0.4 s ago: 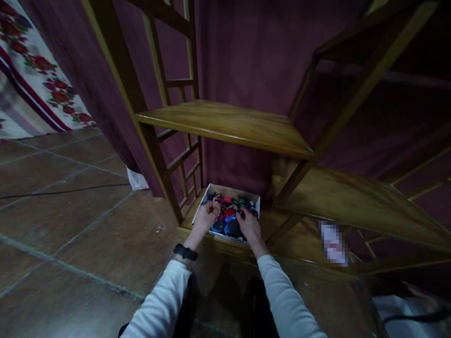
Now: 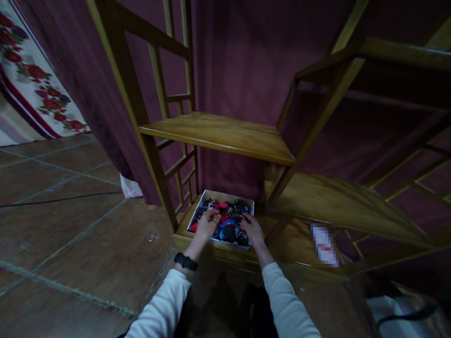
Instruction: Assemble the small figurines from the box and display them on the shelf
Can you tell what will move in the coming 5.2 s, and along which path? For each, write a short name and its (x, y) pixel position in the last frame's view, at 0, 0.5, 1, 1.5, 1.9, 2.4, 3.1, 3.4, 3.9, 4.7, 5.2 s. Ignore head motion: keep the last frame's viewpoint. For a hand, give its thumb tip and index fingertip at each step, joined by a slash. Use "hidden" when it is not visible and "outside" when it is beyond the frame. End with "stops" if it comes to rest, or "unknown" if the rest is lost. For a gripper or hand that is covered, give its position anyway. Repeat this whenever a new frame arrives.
green and black figurine: (238, 207) (230, 208) (232, 211) (225, 227) (230, 261) (231, 277) (239, 277) (229, 265) (227, 264) (229, 263) (233, 264)
left hand: (222, 215)/(221, 213) (228, 215)/(226, 218) (230, 221)/(221, 218) (221, 246)/(213, 241) (225, 295)/(217, 281) (232, 314)/(223, 300) (238, 312)/(226, 299) (227, 294)/(221, 285) (220, 283)/(222, 277) (222, 285)/(221, 280) (228, 295)/(223, 281)
right hand: (243, 219)/(242, 213) (237, 223)/(237, 213) (236, 222)/(239, 215) (234, 246)/(234, 233) (239, 287)/(238, 271) (243, 300)/(245, 283) (239, 297)/(239, 280) (241, 296)/(243, 277) (247, 304)/(242, 284) (250, 304)/(244, 281) (248, 295)/(247, 271)

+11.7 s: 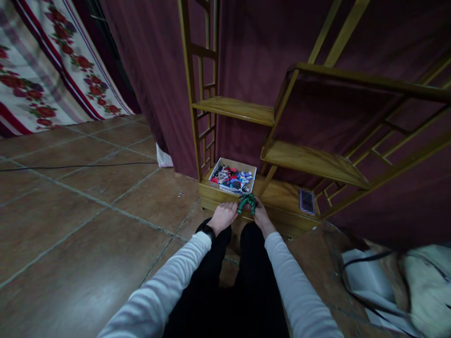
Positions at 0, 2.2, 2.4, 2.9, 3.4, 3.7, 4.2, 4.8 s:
green and black figurine: (247, 202) (241, 191) (243, 192) (248, 195) (249, 200) (249, 201) (249, 198) (244, 189)
left hand: (238, 213)/(238, 206) (239, 203)/(235, 203) (240, 204)/(236, 204) (243, 207)/(242, 206) (240, 209)/(241, 204) (239, 208)/(240, 205) (240, 206)/(240, 203) (242, 200)/(240, 202)
right hand: (247, 205)/(249, 199) (272, 231)/(270, 218) (261, 208)/(261, 199) (247, 202)/(247, 199) (252, 201)/(251, 197) (252, 202)/(251, 195) (250, 201)/(250, 198) (248, 200)/(248, 199)

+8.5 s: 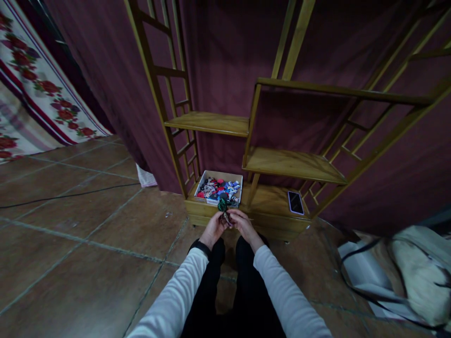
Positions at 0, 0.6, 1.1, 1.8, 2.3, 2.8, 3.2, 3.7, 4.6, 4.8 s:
green and black figurine: (223, 206) (225, 203) (230, 203) (238, 207) (238, 208) (230, 202) (228, 203) (225, 202) (229, 202) (231, 202)
right hand: (233, 216)/(229, 213) (233, 216)/(231, 213) (237, 214)/(238, 209) (238, 214)/(240, 208) (238, 215)/(240, 209) stops

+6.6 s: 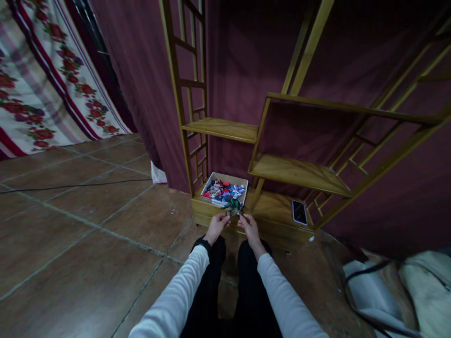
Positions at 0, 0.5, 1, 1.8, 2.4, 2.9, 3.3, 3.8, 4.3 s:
green and black figurine: (234, 207) (233, 205) (238, 207) (234, 205) (235, 206) (238, 208) (244, 211) (247, 218) (241, 211)
left hand: (232, 216)/(230, 219) (231, 216)/(230, 219) (235, 220)/(232, 218) (231, 214)/(231, 216) (233, 215)/(232, 217) (236, 221)/(233, 220) (237, 224)/(236, 223) (233, 226)/(236, 219) (234, 222)/(233, 220)

